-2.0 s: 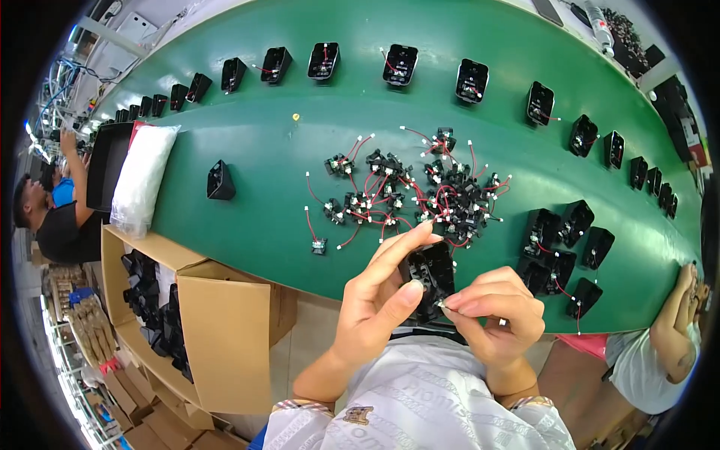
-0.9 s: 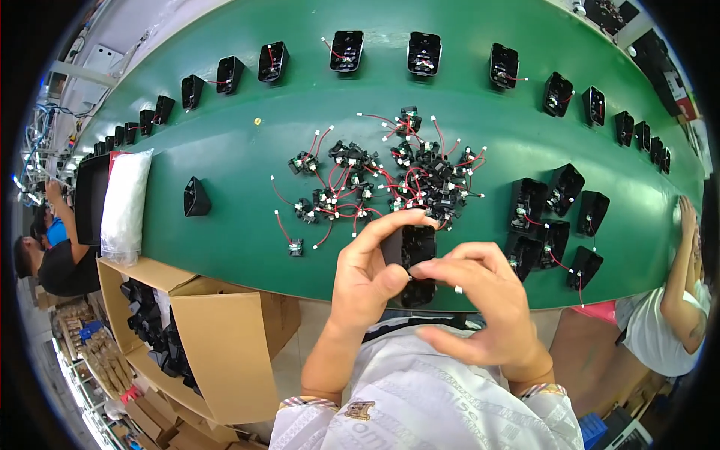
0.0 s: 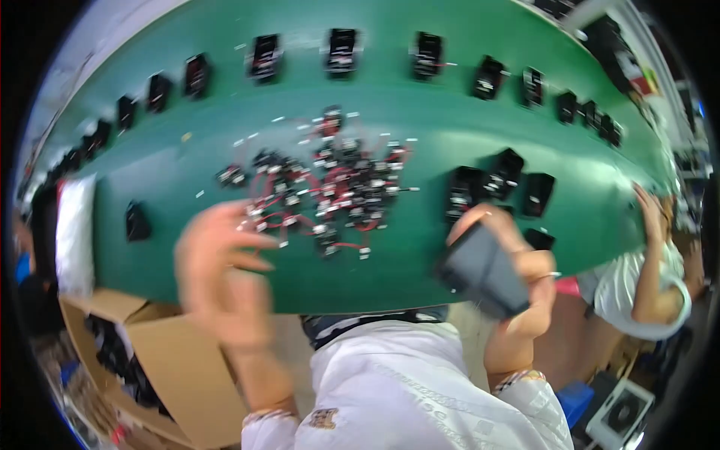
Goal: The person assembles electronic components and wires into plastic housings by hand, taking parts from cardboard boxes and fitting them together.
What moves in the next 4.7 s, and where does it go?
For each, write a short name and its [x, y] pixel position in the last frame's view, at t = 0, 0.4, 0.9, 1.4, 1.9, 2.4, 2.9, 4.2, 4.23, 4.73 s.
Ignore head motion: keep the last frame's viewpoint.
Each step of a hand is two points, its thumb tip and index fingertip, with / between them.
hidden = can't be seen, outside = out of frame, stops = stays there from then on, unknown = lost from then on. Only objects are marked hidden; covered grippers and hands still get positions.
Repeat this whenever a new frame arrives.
black plastic housing: [484, 270] [583, 196] [576, 197] stops
black plastic housing: [137, 222] [137, 222] [128, 243] [281, 318] [332, 305] [332, 295] [336, 289] [345, 289] [351, 286] [364, 278]
small circuit module with red wire: hidden [328, 244] [328, 244] [328, 244] [343, 238] [356, 258] [366, 285] [376, 295] stops
left hand: [245, 264]/[252, 218] [141, 225]/[116, 220] [135, 241]/[126, 239] [318, 327]/[276, 301] [342, 329]/[352, 285] [345, 318]/[349, 270] [371, 306]/[324, 250] [282, 253]/[368, 288] [292, 241]/[373, 287] [313, 218]/[376, 268]
right hand: [494, 327]/[495, 295] [574, 212]/[583, 198] [600, 237]/[611, 211] [355, 266]/[368, 248] [343, 252]/[349, 234] [369, 266]/[369, 257] [376, 292]/[372, 277] [379, 298]/[387, 288] [380, 301]/[389, 290] [392, 297]/[390, 288]

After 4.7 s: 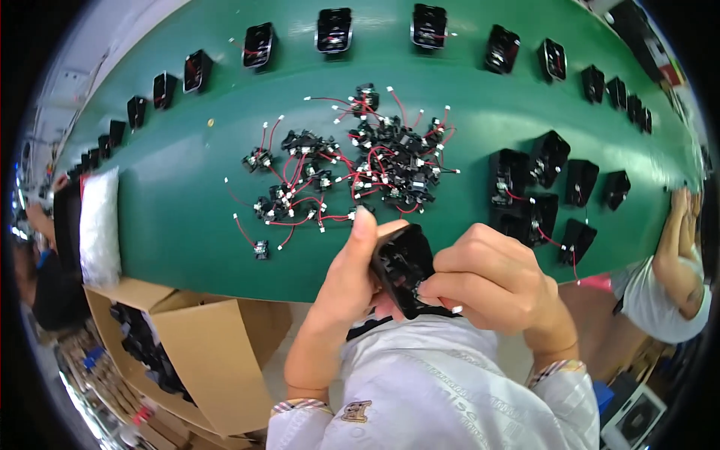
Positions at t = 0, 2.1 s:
black plastic housing: [405, 268] [632, 206]
left hand: [352, 204]/[416, 257] [144, 325]/[134, 318]
right hand: [431, 289]/[431, 279] [624, 226]/[633, 213]

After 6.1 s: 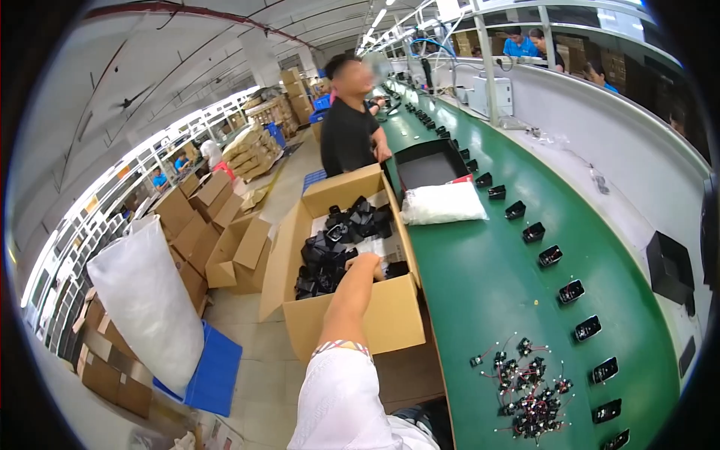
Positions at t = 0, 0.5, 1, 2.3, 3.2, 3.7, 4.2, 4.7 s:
bunch of black plastic housings: hidden [372, 261] [368, 241] [483, 276] [471, 280] stops
bunch of black plastic housings: hidden hidden hidden [399, 263] [397, 266] [402, 270] [396, 270] [407, 227]
left hand: [384, 286]/[369, 273] [372, 272]/[371, 255] [362, 246]/[369, 225] [489, 295]/[493, 284] [400, 279]/[392, 253] [414, 267]/[409, 266] [401, 258]/[404, 262] [413, 240]/[408, 226]

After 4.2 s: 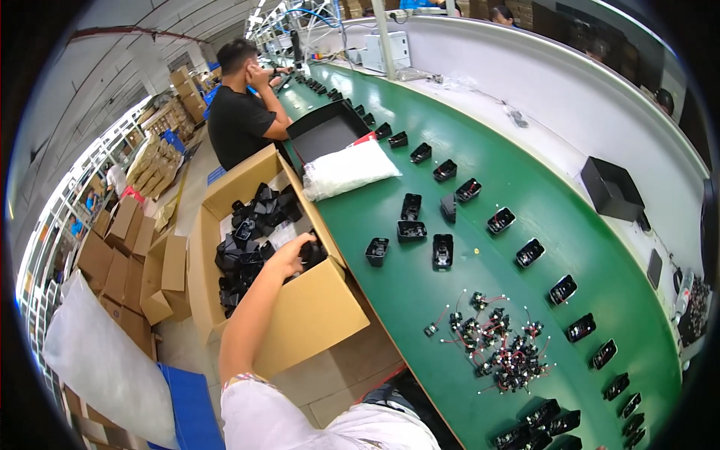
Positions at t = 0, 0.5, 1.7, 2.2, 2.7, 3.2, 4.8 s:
bunch of black plastic housings: [312, 252] [309, 204] [366, 217] stops
bunch of black plastic housings: hidden hidden [272, 275] [270, 266] hidden hidden [344, 198]
left hand: [313, 237]/[318, 241] [318, 216]/[310, 203] [284, 290]/[268, 265] [288, 282]/[275, 260] [481, 288]/[484, 279] [525, 280]/[526, 273] [345, 195]/[324, 184]

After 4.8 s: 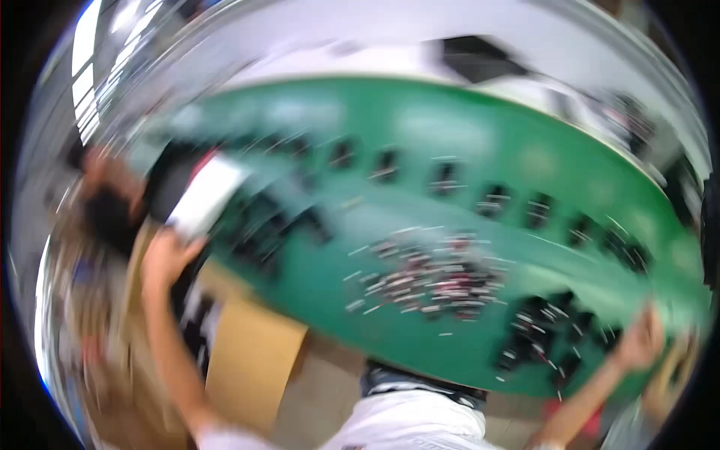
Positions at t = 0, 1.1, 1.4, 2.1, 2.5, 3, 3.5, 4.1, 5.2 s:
black plastic housing: [314, 224] [314, 224] [314, 224] [299, 231] [303, 263] [377, 321] [374, 321] [371, 322] [390, 351]
small circuit module with red wire: hidden hidden hidden [415, 312] [415, 312] [422, 313] [420, 314] [418, 315] [432, 335]
bunch of black plastic housings: [189, 250] [215, 219] stops
left hand: [188, 246]/[169, 249] [203, 217]/[195, 208] [216, 247]/[211, 236] [305, 244]/[291, 219] [317, 278]/[283, 246] [389, 345]/[355, 299] [382, 333]/[355, 293] [384, 339]/[349, 296] [403, 375]/[377, 318]
right hand: [645, 316]/[647, 307] [549, 372]/[554, 364] [453, 399]/[457, 389] [397, 379]/[383, 370] [411, 335]/[427, 307] [412, 325]/[426, 311] [393, 326]/[405, 316] [411, 327]/[422, 310] [434, 345]/[444, 327]

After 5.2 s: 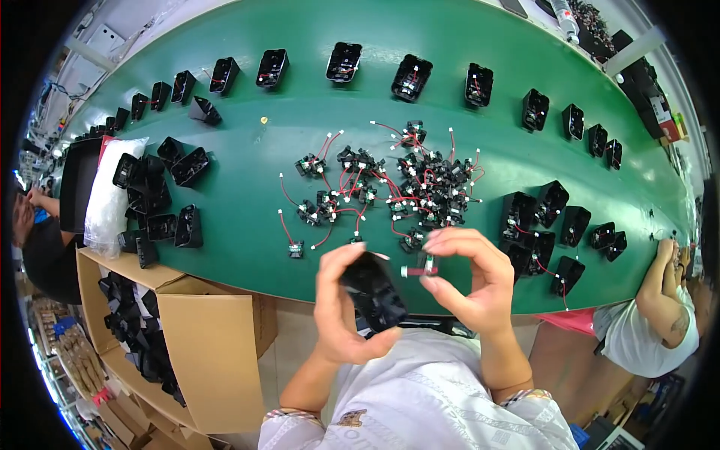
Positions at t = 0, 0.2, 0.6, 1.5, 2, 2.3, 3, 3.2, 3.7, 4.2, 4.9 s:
black plastic housing: [374, 292] [395, 295] [394, 277] [422, 301] [471, 286] [481, 284] [471, 288] [487, 291] [631, 167] [621, 164] hidden
small circuit module with red wire: [428, 263] [432, 289] [430, 280] [433, 315] hidden hidden hidden hidden hidden hidden hidden
left hand: [397, 321]/[346, 252] [409, 331]/[397, 259] [412, 304]/[421, 268] [436, 355]/[428, 257] [495, 342]/[467, 250] [512, 328]/[488, 243] [494, 332]/[467, 244] [483, 354]/[465, 238] [323, 280]/[319, 259] [289, 273]/[283, 258] [207, 224]/[184, 218]
right hand: [429, 275]/[440, 250] [431, 306]/[430, 274] [434, 296]/[430, 260] [438, 321]/[440, 312] [488, 348]/[472, 305] [496, 341]/[473, 288] [509, 322]/[450, 289] [506, 345]/[486, 299] [627, 181]/[630, 170] [622, 175]/[626, 157] [316, 280]/[318, 268]

